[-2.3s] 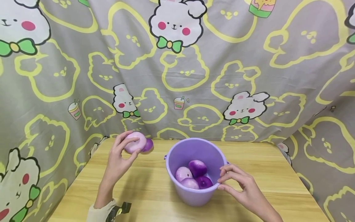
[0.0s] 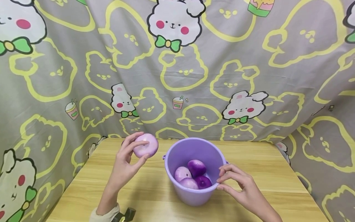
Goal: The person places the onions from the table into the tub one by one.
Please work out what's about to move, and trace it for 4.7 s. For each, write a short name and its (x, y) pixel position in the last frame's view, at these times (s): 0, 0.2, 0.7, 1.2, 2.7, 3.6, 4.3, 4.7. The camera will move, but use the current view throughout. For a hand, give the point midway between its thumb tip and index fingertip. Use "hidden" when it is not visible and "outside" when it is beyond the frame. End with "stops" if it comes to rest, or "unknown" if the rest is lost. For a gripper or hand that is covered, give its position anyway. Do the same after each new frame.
purple onion with pale underside: (146, 146) (148, 146) (151, 148) hidden (171, 153) (186, 157) (190, 160) (206, 173)

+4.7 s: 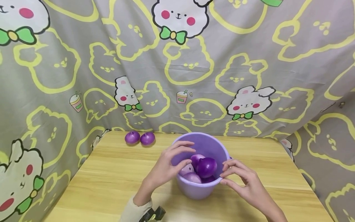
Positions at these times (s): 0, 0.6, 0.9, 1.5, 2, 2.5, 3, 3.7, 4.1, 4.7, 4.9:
left hand: (194, 158) (185, 151) (182, 149) (169, 142) (162, 136) (159, 131) (153, 129) (152, 132) (152, 136) (152, 138) (153, 139)

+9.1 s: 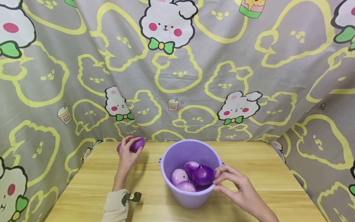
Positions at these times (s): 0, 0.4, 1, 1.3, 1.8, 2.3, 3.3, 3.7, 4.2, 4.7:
purple onion: (137, 144) (137, 143) (137, 141) (137, 140) (137, 139) (137, 138) (136, 136) (139, 136) (145, 137) (150, 139)
left hand: (140, 144) (141, 144) (140, 142) (140, 142) (140, 140) (140, 140) (140, 140) (142, 140) (149, 142) (152, 143)

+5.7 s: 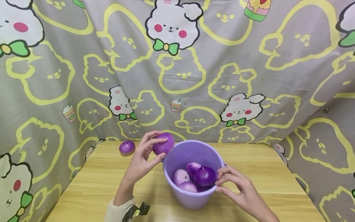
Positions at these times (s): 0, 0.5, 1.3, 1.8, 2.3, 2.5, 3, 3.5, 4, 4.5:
purple onion: (163, 144) (166, 146) (171, 150) (174, 152) (177, 155) (178, 156) (183, 170) stops
left hand: (165, 149) (168, 152) (173, 155) (177, 158) (180, 160) (181, 162) (181, 164) (179, 161) (173, 152) (165, 147)

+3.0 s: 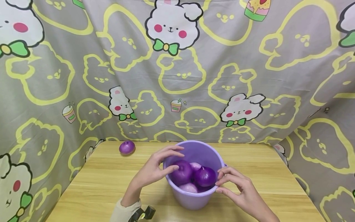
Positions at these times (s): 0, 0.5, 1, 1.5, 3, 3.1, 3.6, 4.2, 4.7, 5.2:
left hand: (181, 164) (179, 161) (173, 153) (165, 147) (148, 139) (146, 139) (136, 136) (134, 138) (130, 141) (131, 144)

